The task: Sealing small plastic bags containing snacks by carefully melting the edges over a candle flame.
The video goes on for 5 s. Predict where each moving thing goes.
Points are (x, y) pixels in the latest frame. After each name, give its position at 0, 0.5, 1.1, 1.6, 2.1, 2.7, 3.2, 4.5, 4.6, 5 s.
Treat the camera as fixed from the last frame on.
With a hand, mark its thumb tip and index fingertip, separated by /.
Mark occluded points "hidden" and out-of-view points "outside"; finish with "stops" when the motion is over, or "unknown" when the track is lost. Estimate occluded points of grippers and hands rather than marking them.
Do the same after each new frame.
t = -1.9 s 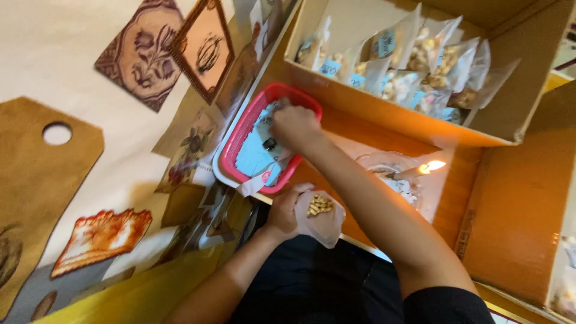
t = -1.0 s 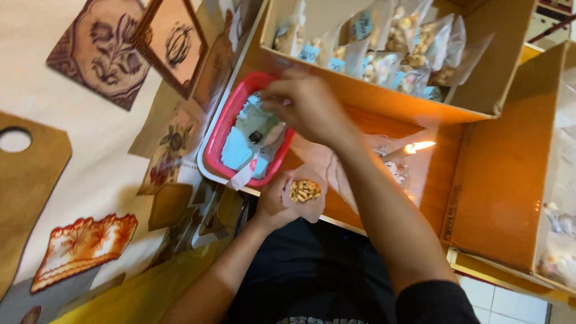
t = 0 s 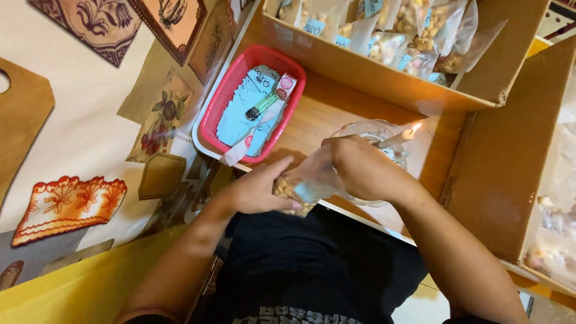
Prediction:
small clear plastic bag of snacks: (304, 184) (300, 205) (298, 203) (301, 196) (301, 193) (305, 188) (311, 169) (296, 179) (297, 179) (309, 168)
small blue paper label: (306, 192) (307, 205) (298, 204) (289, 205) (290, 203) (298, 196) hidden hidden hidden hidden
left hand: (301, 210)/(301, 171) (298, 211)/(306, 191) (299, 196)/(310, 186) (307, 188)/(312, 181) (307, 187)/(310, 176) (302, 220)/(312, 178) (310, 182)/(318, 160) (328, 197)/(294, 146) (314, 181)/(297, 150) (310, 179)/(301, 148)
right hand: (324, 173)/(324, 178) (309, 198)/(307, 203) (310, 191)/(302, 190) (308, 194)/(306, 198) (311, 194)/(324, 206) (325, 187)/(324, 195) (337, 178)/(348, 179) (306, 171)/(303, 184) (291, 181)/(290, 172) (346, 186)/(341, 162)

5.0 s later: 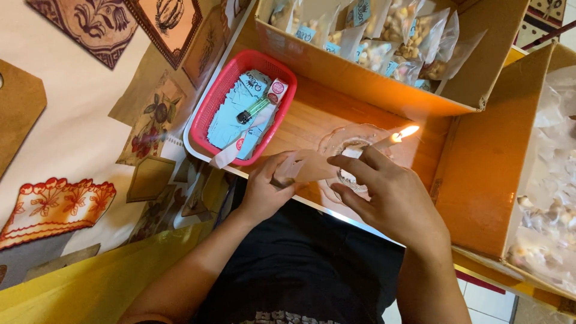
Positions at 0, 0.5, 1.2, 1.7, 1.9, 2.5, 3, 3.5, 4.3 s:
left hand: (302, 181)/(293, 151) (293, 169)/(289, 155) (288, 162)/(291, 160) (288, 167)/(288, 147) (286, 173)/(291, 158) (275, 168)/(279, 163) (275, 163)/(287, 160) (278, 162)/(283, 159) (277, 160)/(283, 167)
right hand: (337, 186)/(332, 163) (332, 177)/(329, 166) (337, 175)/(336, 168) (320, 176)/(316, 167) (316, 177)/(313, 166) (315, 171)/(312, 163) (311, 169)/(309, 169) (316, 168)/(313, 165) (325, 167)/(319, 166)

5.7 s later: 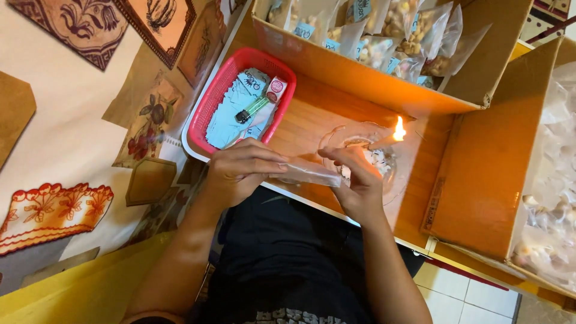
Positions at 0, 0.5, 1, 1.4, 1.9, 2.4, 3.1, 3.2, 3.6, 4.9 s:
small clear plastic bag of snacks: (306, 174) (299, 169) (300, 167) (294, 170) (298, 169) stops
left hand: (280, 164)/(287, 173) (281, 177)/(281, 157) (282, 163)/(284, 163) (282, 164)/(285, 164) (278, 162)/(281, 161) (276, 161)/(279, 158) (279, 161)/(281, 158) (277, 160)/(281, 156) (278, 160)/(280, 153) (284, 173)/(284, 170)
right hand: (321, 172)/(323, 158) (326, 162)/(315, 164) (340, 159)/(331, 154) (306, 165)/(302, 161) (332, 162)/(321, 148) (336, 160)/(342, 159) (316, 165)/(319, 148) (320, 161)/(321, 152) (324, 157)/(325, 152) (339, 152)/(324, 154)

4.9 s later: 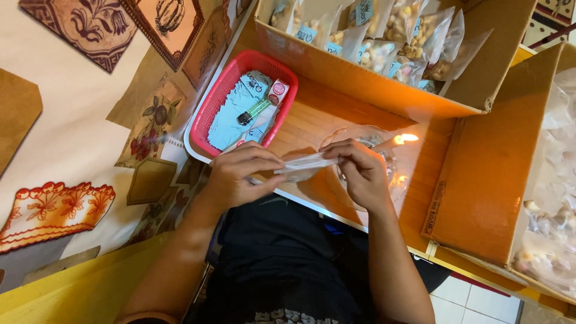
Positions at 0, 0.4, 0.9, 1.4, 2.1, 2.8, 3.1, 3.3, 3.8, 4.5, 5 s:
left hand: (284, 175)/(285, 172) (287, 167)/(288, 164) (298, 169)/(300, 163) (297, 167)/(300, 166) (296, 161)/(299, 158) (289, 159)/(293, 160) (288, 160)/(292, 161) (288, 159)/(290, 159) (284, 155)/(287, 157) (287, 159)/(289, 162) (288, 164)/(290, 164)
right hand: (339, 155)/(325, 157) (321, 164)/(320, 153) (318, 168)/(317, 154) (309, 167)/(309, 163) (298, 173)/(304, 159) (301, 170)/(306, 165) (300, 170)/(304, 166) (314, 166)/(311, 161) (331, 152)/(319, 145) (310, 163)/(308, 161) (313, 160)/(314, 159)

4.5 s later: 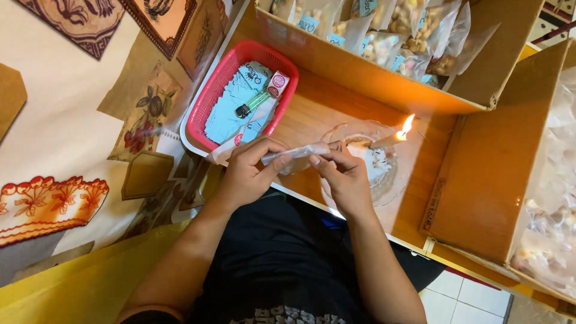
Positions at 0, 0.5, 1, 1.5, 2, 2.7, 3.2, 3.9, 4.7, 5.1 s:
left hand: (288, 154)/(290, 157) (289, 159)/(291, 159) (280, 156)/(280, 154) (279, 154)/(275, 151) (278, 155)/(275, 151) (280, 154)/(281, 147) (278, 152)/(284, 148) (272, 155)/(278, 157) (275, 153)/(277, 147) (277, 155)/(278, 146)
right hand: (311, 159)/(309, 157) (315, 155)/(315, 155) (317, 157)/(325, 154) (319, 155)/(326, 155) (326, 148)/(332, 133) (317, 152)/(321, 140) (321, 150)/(317, 146) (323, 146)/(318, 149) (324, 149)/(324, 142) (306, 152)/(303, 149)

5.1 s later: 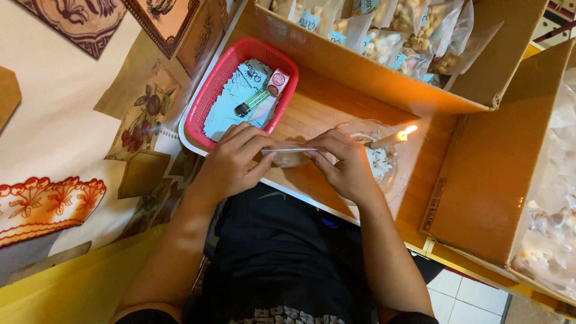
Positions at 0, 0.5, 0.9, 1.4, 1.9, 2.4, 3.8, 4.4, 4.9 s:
small clear plastic bag of snacks: (291, 155) (300, 155) (303, 157) (295, 156) (291, 153) (291, 154) (361, 198) (365, 199) (373, 198)
left hand: (277, 155)/(278, 146) (292, 151)/(294, 148) (293, 154)/(295, 150) (285, 152)/(287, 149) (268, 142)/(270, 144) (280, 155)/(283, 140) (358, 177)/(364, 177) (362, 176)/(367, 180) (367, 173)/(373, 176)
right hand: (307, 152)/(303, 149) (313, 166)/(335, 124) (305, 171)/(328, 122) (312, 156)/(314, 153) (313, 156)/(316, 160) (313, 161)/(316, 162) (386, 188)/(386, 189) (389, 192)/(392, 195) (403, 189)/(402, 193)

